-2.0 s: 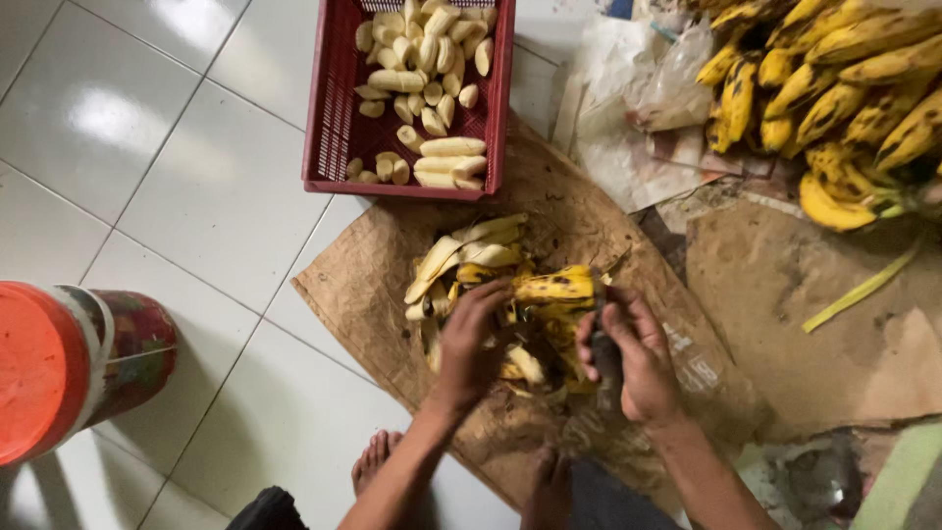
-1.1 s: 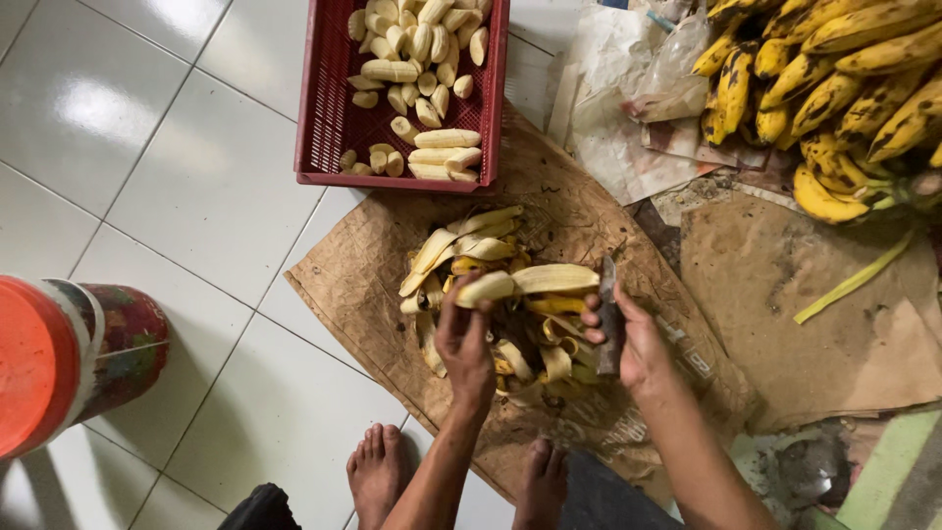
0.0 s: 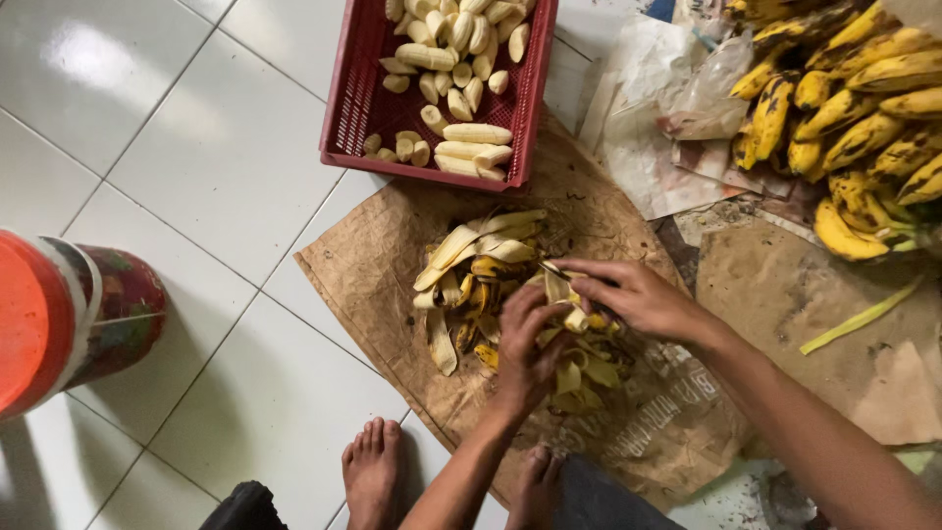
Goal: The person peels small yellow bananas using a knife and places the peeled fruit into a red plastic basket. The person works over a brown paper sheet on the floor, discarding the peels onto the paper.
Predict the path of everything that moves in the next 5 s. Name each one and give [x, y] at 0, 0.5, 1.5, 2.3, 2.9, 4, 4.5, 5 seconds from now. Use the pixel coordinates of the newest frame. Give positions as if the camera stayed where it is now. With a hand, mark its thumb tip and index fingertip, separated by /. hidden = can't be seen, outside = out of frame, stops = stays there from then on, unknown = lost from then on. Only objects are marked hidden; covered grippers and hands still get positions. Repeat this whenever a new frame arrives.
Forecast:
dark-handled knife: [568, 275] [552, 243] [544, 351] [543, 324] [543, 380] [595, 342] stops
small banana: [565, 314] [514, 305] [489, 289] [516, 308] [508, 309] [415, 79] [416, 113] [418, 116]
left hand: [578, 331]/[568, 303] [519, 323]/[513, 305] [484, 287]/[492, 262] [518, 297]/[531, 290] [506, 284]/[526, 285] [424, 79]/[411, 74] [422, 118]/[410, 114] [431, 120]/[426, 116]
right hand: [579, 286]/[559, 266] [528, 247]/[531, 207] [537, 317]/[526, 274] [532, 326]/[528, 284] [528, 350]/[520, 317] [578, 337]/[586, 307] [581, 337]/[586, 314] [576, 340]/[580, 318]

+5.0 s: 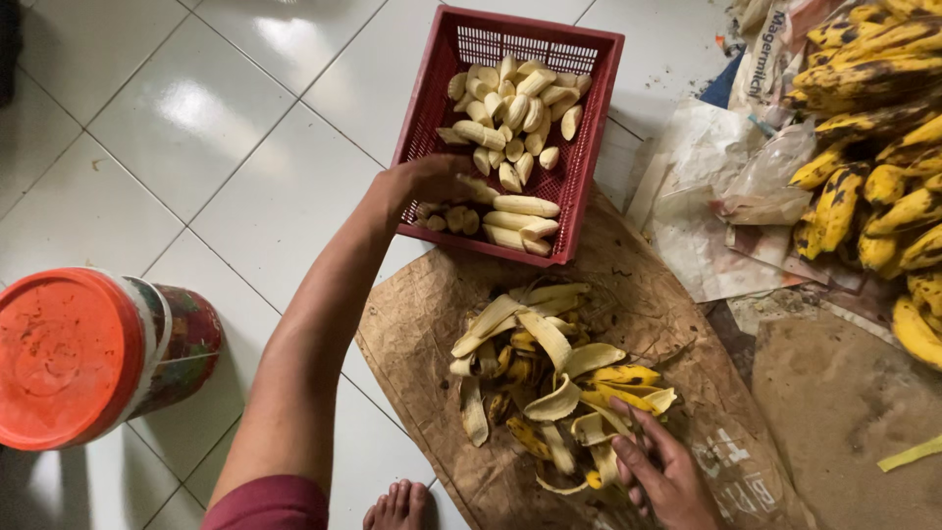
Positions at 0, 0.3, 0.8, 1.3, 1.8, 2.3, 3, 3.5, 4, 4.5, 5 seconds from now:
dark-handled knife: [639, 440] [640, 442] [682, 474] [772, 462] [691, 499] [647, 421] [708, 460] [673, 417] [639, 375] [651, 403] [666, 440]
small banana: [469, 187] [465, 193] [457, 190] [449, 187] stops
small banana: [626, 377] [626, 377] [626, 377] [626, 377] [665, 394] [635, 403] [584, 379] [643, 416] [626, 423] [581, 398] [575, 374]
left hand: [482, 193]/[477, 188] [475, 200]/[482, 188] [476, 182]/[492, 164] [610, 393]/[637, 389] [664, 420]/[684, 386] [641, 435]/[652, 395] [586, 394]/[578, 355] [644, 437]/[657, 400] [648, 435]/[637, 400] [576, 403]/[564, 389] [589, 402]/[589, 375]
right hand: [615, 434]/[620, 406] [613, 435]/[616, 405] [670, 431]/[660, 413] [813, 432]/[767, 397] [713, 466]/[701, 425] [649, 435]/[658, 409] [732, 426]/[704, 418] [665, 471]/[655, 410] [647, 389]/[626, 357] [628, 347]/[633, 369] [692, 407]/[636, 380]

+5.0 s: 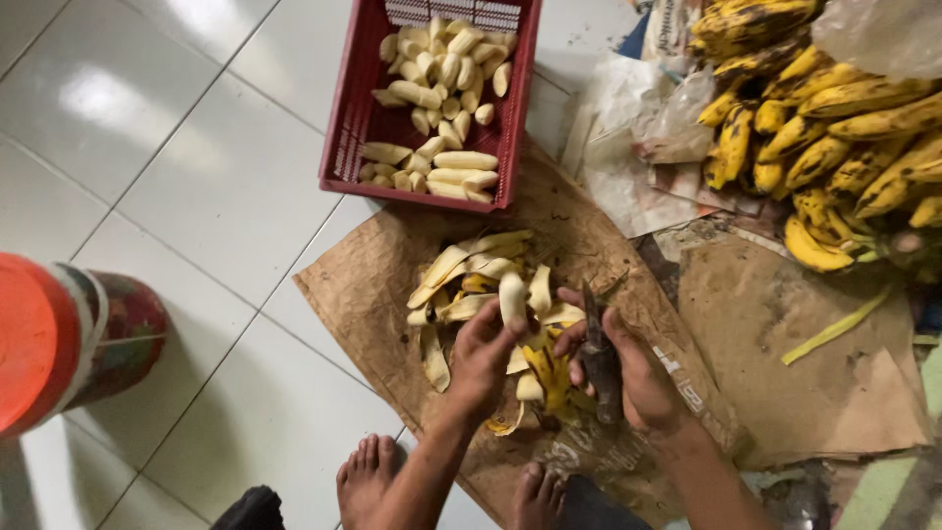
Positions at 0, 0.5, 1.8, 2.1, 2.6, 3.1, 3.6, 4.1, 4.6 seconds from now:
dark-handled knife: [598, 350] [568, 392] [553, 371] [553, 362] [571, 380] [621, 405] [609, 359] [597, 384] [618, 406]
small banana: [514, 305] [535, 303] [536, 322] [537, 334] [450, 199] [421, 125] stops
small banana: [586, 342] [586, 342] [586, 342] [586, 342] [586, 342] [598, 331] [605, 327] [584, 331] [559, 321]
left hand: [528, 327]/[527, 305] [535, 317]/[545, 296] [533, 306]/[550, 305] [535, 320]/[555, 327] [420, 187]/[449, 186] [575, 322]/[594, 299] [600, 344]/[613, 310] [568, 346]/[581, 315] [551, 329]/[547, 308]
right hand: [616, 315]/[569, 303] [564, 355]/[570, 312] [549, 374]/[553, 336] [543, 365]/[533, 346] [552, 371]/[564, 326] [640, 378]/[637, 365] [605, 371]/[620, 343] [616, 355]/[602, 358] [629, 371]/[631, 338]

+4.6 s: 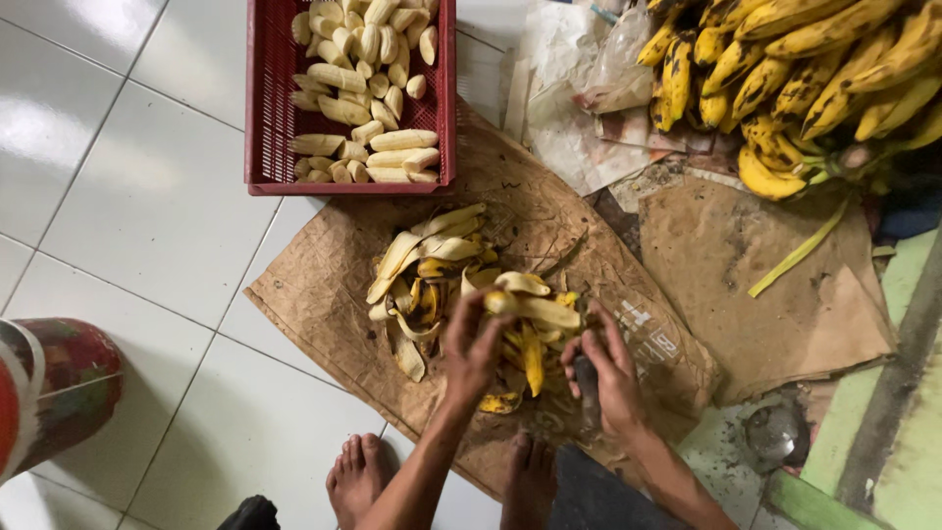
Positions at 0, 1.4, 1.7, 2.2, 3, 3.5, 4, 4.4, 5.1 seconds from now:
dark-handled knife: [586, 375] hidden hidden [514, 361] [522, 365] [518, 371] [514, 354] [508, 360] [503, 361]
small banana: [508, 303] [493, 341] [489, 343] [427, 313] [449, 304] [479, 309] [491, 321] [476, 320] [474, 313]
left hand: [507, 311]/[501, 290] [491, 359]/[478, 355] [493, 370]/[470, 345] [417, 315]/[429, 289] [446, 309]/[453, 289] [475, 321]/[476, 293] [493, 325]/[502, 309] [469, 310]/[485, 309] [469, 308]/[481, 304]
right hand: [591, 339]/[592, 306] [526, 283]/[534, 284] [514, 314]/[509, 333] [501, 342]/[485, 318] [496, 380]/[498, 365] [510, 350]/[514, 304] [503, 346]/[511, 295] [503, 369]/[511, 328] [502, 376]/[501, 333]

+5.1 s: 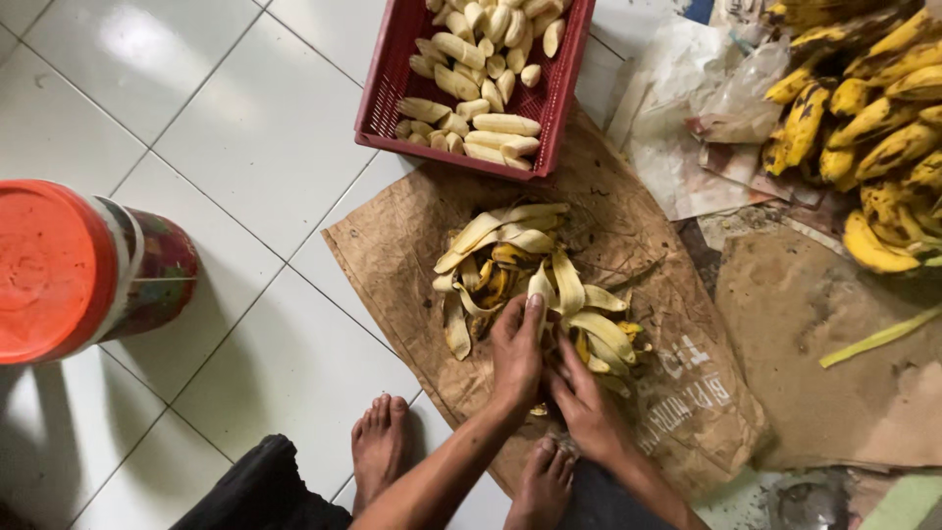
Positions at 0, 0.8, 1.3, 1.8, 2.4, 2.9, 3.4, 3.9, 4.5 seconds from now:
dark-handled knife: [553, 361] [657, 382] [703, 389] [724, 406] [729, 405] [810, 275] hidden hidden hidden
small banana: [536, 306] [518, 133] [507, 26] stops
pile of banana peels: [530, 294] [530, 294] [540, 294] [555, 269] [559, 277] [507, 260] [574, 266] stops
left hand: [537, 300]/[546, 299] [443, 136]/[435, 118] [607, 359]/[664, 329] [605, 284]/[608, 301] [609, 309]/[641, 259] [588, 304]/[633, 297] [598, 259]/[650, 244] [705, 228]/[740, 205] [699, 154]/[734, 102]
right hand: [552, 375]/[556, 333] [650, 356]/[637, 332] [719, 357]/[689, 335] [711, 379]/[697, 366] [725, 382]/[722, 354] [768, 291]/[788, 278] outside outside outside

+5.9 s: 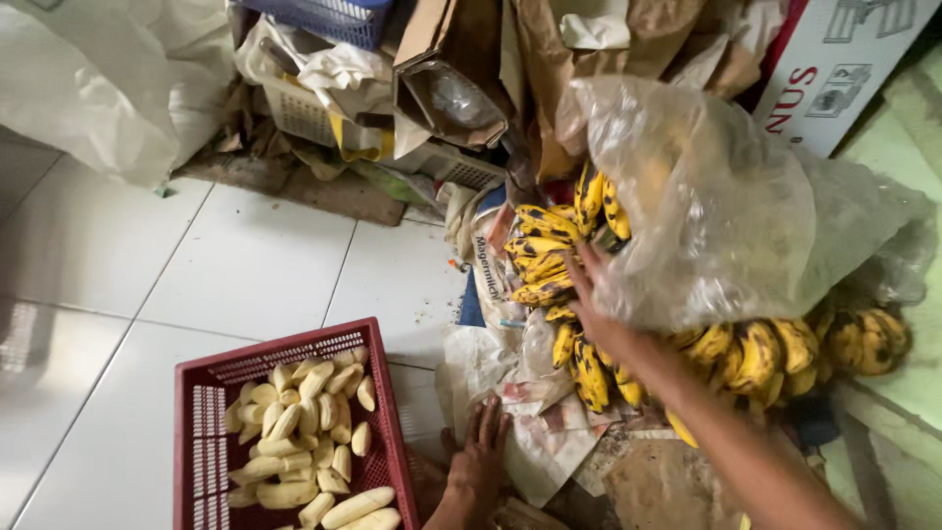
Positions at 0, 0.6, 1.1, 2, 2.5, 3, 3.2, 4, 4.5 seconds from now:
translucent plastic sheet: [729, 213] [732, 170] [753, 172] [780, 216] [713, 202] stops
bunch of spotted yellow bananas: hidden hidden [683, 194] [676, 261] [706, 321] outside outside outside outside
left hand: [500, 461]/[504, 412] [507, 475]/[501, 414] [507, 480]/[500, 418] [501, 469]/[502, 412] [496, 476]/[498, 416] outside outside outside outside
right hand: [578, 322]/[580, 274] [605, 197]/[608, 183] [653, 149]/[674, 120] [729, 266]/[734, 244] [792, 351]/[803, 308] outside outside outside outside

